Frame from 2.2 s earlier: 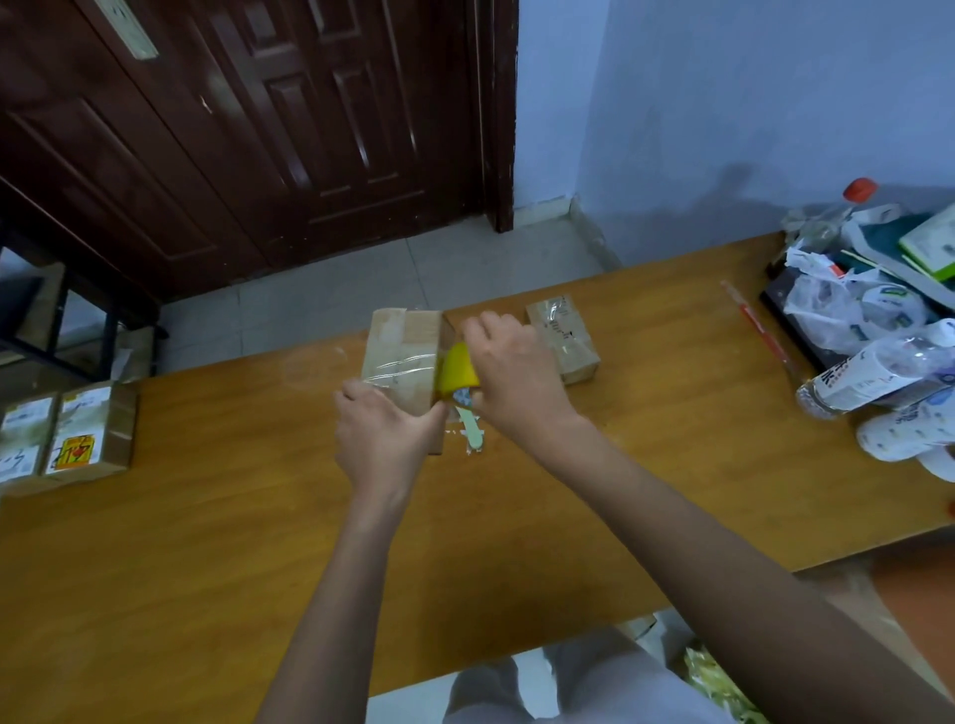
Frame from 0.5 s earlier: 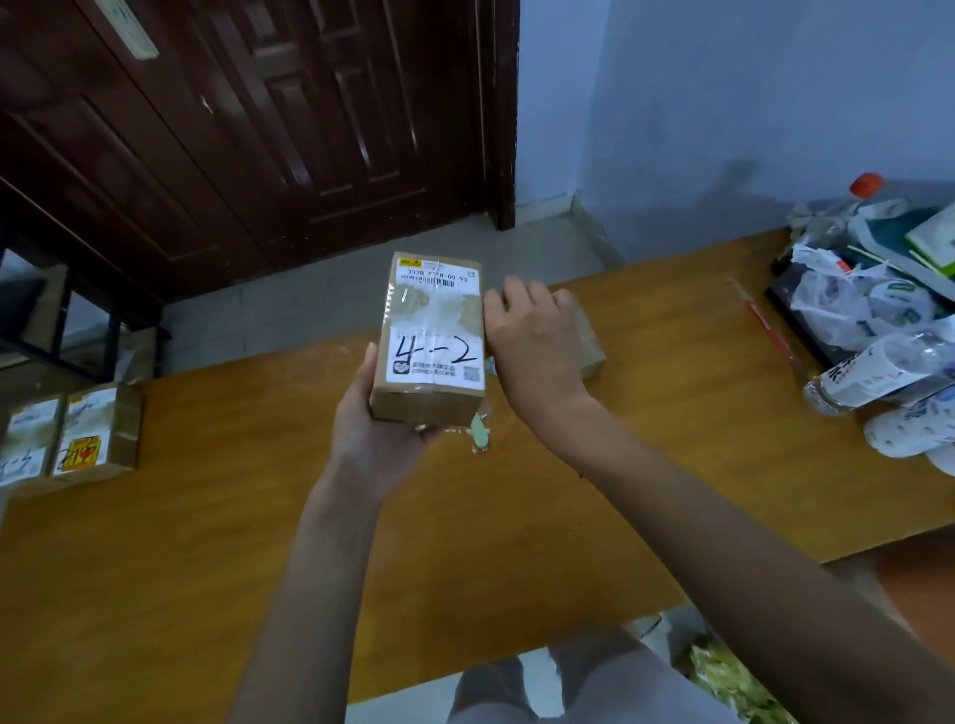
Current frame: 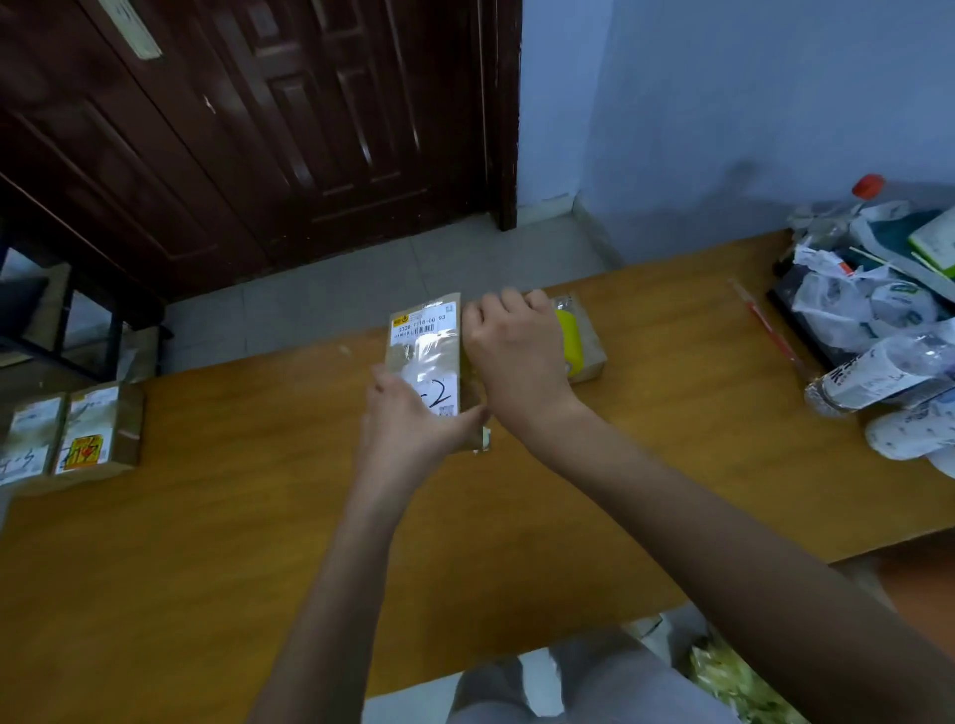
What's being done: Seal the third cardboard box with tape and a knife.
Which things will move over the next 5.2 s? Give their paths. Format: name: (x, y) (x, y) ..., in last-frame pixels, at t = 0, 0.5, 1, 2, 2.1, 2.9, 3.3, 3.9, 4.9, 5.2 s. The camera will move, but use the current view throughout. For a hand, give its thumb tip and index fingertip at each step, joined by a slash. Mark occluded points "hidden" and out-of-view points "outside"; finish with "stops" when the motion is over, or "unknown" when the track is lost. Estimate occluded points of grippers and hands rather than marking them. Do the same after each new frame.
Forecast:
cardboard box with white 4-2 label: (428, 363) (419, 365) (388, 337) (414, 341) (420, 339) (429, 428) (407, 458) (428, 502) (428, 494) (415, 495)
yellow tape roll: (564, 342) (490, 322) (523, 334) (489, 349) (494, 349) (490, 405) (515, 415) (560, 458) (590, 444) (571, 444)
left hand: (497, 411)/(415, 382) (448, 389)/(384, 371) (391, 370)/(409, 364) (383, 378)/(436, 341) (387, 373)/(440, 341) (436, 407)/(425, 412) (416, 440)/(404, 447) (433, 482)/(415, 497) (408, 449)/(399, 458) (391, 453)/(382, 458)
right hand: (494, 340)/(476, 331) (527, 330)/(519, 303) (562, 330)/(542, 300) (539, 329)/(499, 303) (540, 332)/(502, 305) (519, 408)/(494, 381) (563, 424)/(538, 395) (599, 453)/(574, 436) (620, 447)/(594, 426) (606, 450)/(583, 427)

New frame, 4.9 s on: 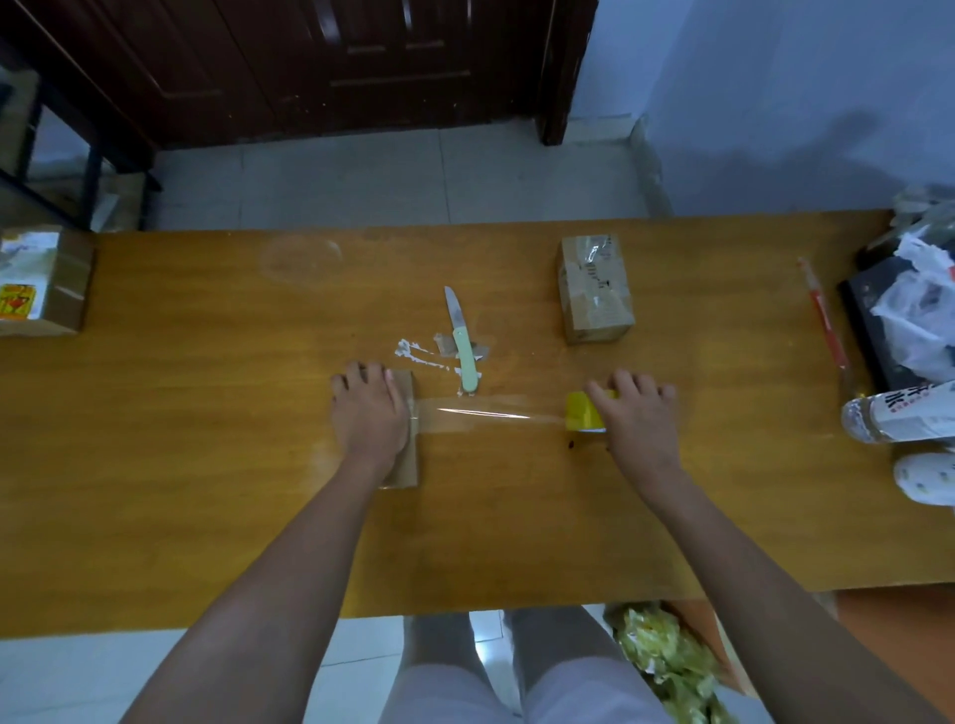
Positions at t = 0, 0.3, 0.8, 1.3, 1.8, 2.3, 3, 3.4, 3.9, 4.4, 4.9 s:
cardboard box with white 4-2 label: (397, 430) (383, 428) (383, 428) (381, 427) (384, 427) (381, 427) (381, 430) (383, 430) (370, 434) stops
yellow tape roll: (588, 413) (567, 409) (569, 409) (510, 401) stops
knife with pale green handle: (461, 340) (461, 340) (461, 340) (455, 329) (471, 289) (450, 425) (416, 439) (420, 442) (420, 454) (412, 450) (410, 448)
left hand: (383, 377)/(373, 384) (364, 378)/(353, 379) (365, 378)/(356, 382) (365, 378)/(356, 380) (368, 380)/(360, 383) (368, 378)/(357, 380) (368, 377)/(360, 381) (368, 377)/(359, 380) (356, 381)/(348, 383) stops
right hand: (622, 427)/(600, 397) (606, 426)/(586, 395) (589, 442)/(578, 377) (455, 352)/(474, 339) (474, 314)/(487, 308) (447, 449)/(452, 449) (412, 464)/(420, 465) (414, 469)/(421, 469) (413, 479)/(419, 479) (402, 475)/(414, 471) (398, 474)/(409, 474)

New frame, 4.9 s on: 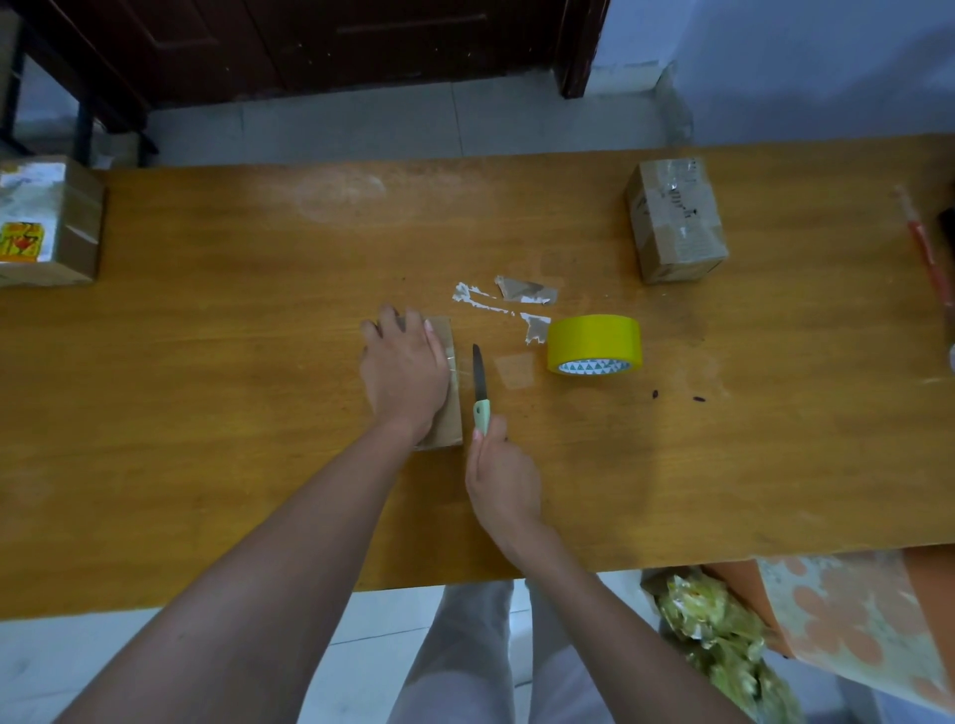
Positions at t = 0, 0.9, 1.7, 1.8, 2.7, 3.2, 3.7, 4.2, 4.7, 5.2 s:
cardboard box with white 4-2 label: (437, 384) (438, 383) (438, 385) (438, 386) (438, 385) (438, 384) (438, 384) (428, 376) (486, 357) (520, 350)
knife with pale green handle: (482, 400) (485, 386) (490, 401) (488, 396) (477, 413) (490, 274) (490, 255) (532, 217) stops
left hand: (422, 325)/(407, 329) (422, 324)/(405, 328) (422, 325)/(407, 328) (420, 325)/(405, 330) (419, 324)/(405, 330) (420, 324)/(408, 331) (420, 325)/(409, 330) (386, 311)/(403, 318) (431, 286)/(450, 290) (458, 270)/(476, 273)
right hand: (473, 427)/(481, 429) (477, 417)/(487, 418) (474, 429)/(484, 428) (472, 425)/(483, 425) (468, 437)/(480, 437) (486, 306)/(501, 295) (492, 286)/(513, 266) (456, 338)/(455, 354) (512, 319)/(519, 335) (516, 296)/(517, 309)

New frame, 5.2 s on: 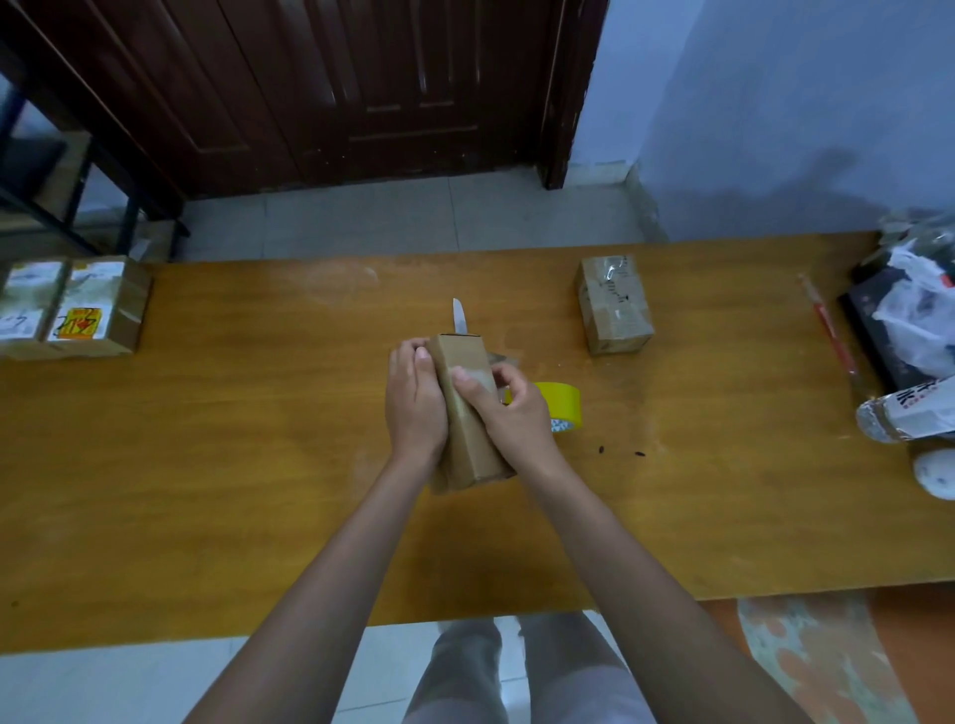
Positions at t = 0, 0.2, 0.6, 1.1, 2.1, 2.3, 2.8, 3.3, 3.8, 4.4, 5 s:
cardboard box with white 4-2 label: (467, 412) (470, 414) (492, 392) (494, 379) (504, 359) (511, 347) (511, 355) (529, 316) (525, 349) (527, 368) (550, 393)
left hand: (419, 351)/(437, 351) (423, 352)/(440, 355) (494, 341)/(461, 338) (484, 346)/(472, 348) (460, 331)/(483, 325) (463, 315)/(496, 315) (466, 335)/(500, 340) (519, 328)/(545, 321) (521, 316)/(517, 325) (498, 330)/(501, 345) (524, 412)/(512, 386)
right hand: (458, 372)/(465, 380) (485, 367)/(477, 398) (501, 363)/(504, 365) (513, 345)/(511, 354) (556, 317)/(519, 340) (560, 300)/(517, 315) (558, 313)/(514, 343) (537, 328)/(549, 333) (525, 322)/(531, 326) (546, 343)/(535, 341) (605, 403)/(598, 380)

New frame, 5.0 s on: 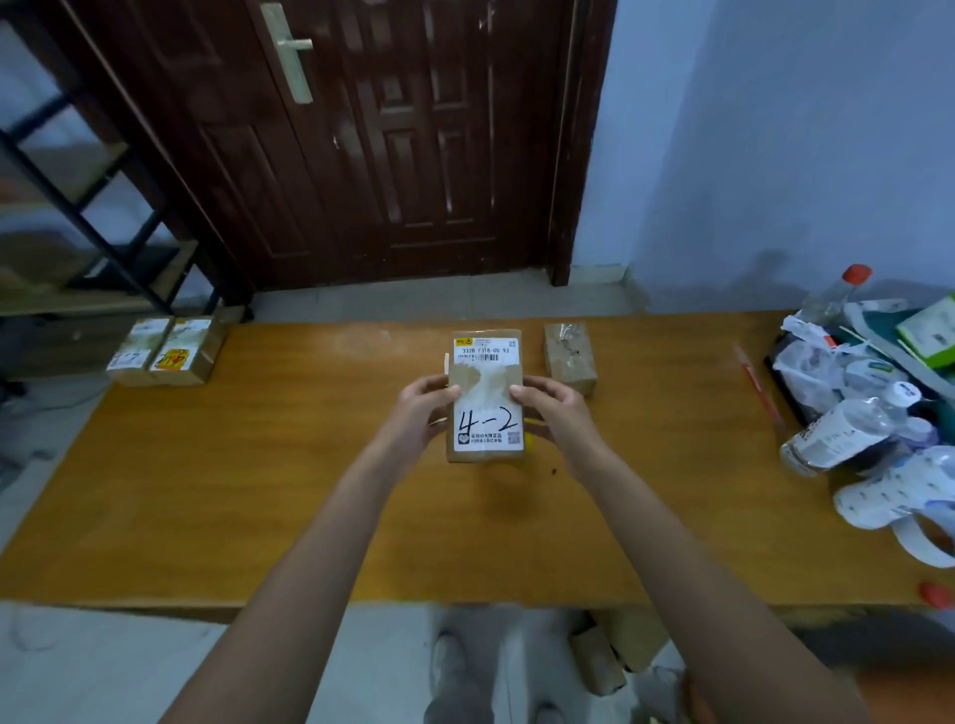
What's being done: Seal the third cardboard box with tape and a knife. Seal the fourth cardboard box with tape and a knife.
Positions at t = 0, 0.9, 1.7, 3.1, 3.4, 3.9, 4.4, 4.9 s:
cardboard box with white 4-2 label: (486, 394) (61, 466) (89, 332) (230, 345) stops
left hand: (459, 397)/(458, 386) (14, 475)/(37, 451) (62, 331)/(77, 325) (113, 338)/(116, 333) (120, 313)/(126, 310) (116, 376)/(126, 372) (199, 432)/(210, 425) (414, 432)/(421, 427)
right hand: (511, 389)/(514, 381) (83, 463)/(123, 448) (107, 328)/(128, 328) (220, 323)/(242, 324) (194, 314)/(216, 311) (165, 398)/(196, 389) (245, 467)/(277, 449) (492, 464)/(509, 451)

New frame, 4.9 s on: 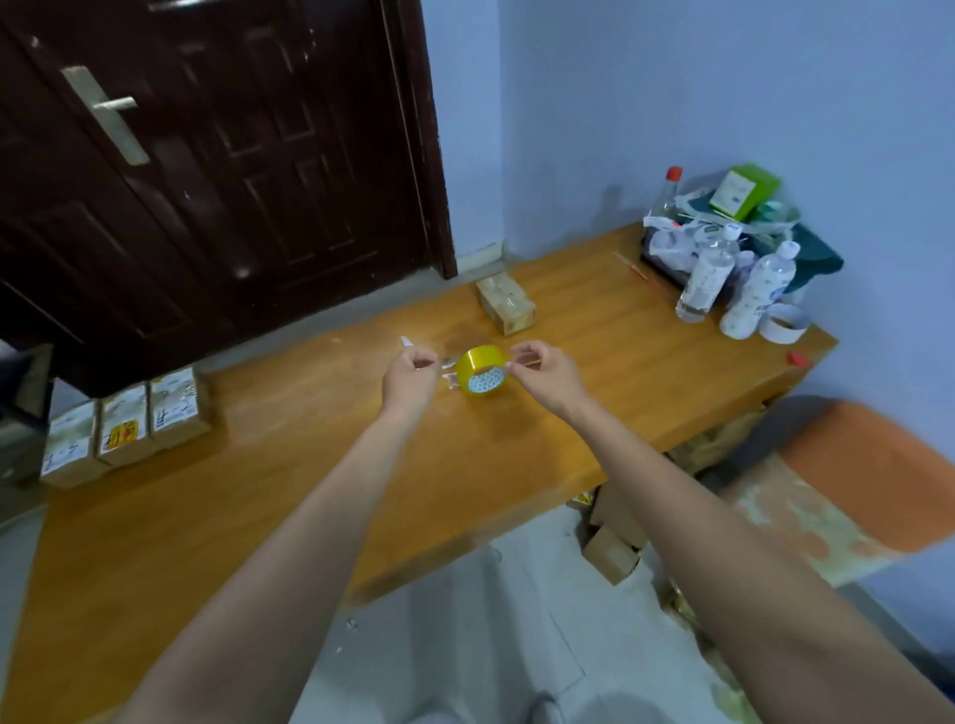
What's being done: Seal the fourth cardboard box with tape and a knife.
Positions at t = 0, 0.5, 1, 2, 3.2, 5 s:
yellow tape roll: (482, 369) (482, 369) (482, 369) (482, 369) (478, 374) (422, 362)
small brown cardboard box: (504, 302) (504, 302) (504, 302) (503, 295) (480, 455) hidden
left hand: (434, 367)/(439, 359) (464, 316)/(468, 310) (467, 317)/(467, 318) (484, 323)/(478, 333) (474, 439)/(466, 451) unknown
right hand: (507, 363)/(513, 354) (527, 306)/(528, 303) (511, 293)/(527, 286) (492, 309)/(517, 282) (472, 354)/(480, 345) (402, 342)/(434, 337)

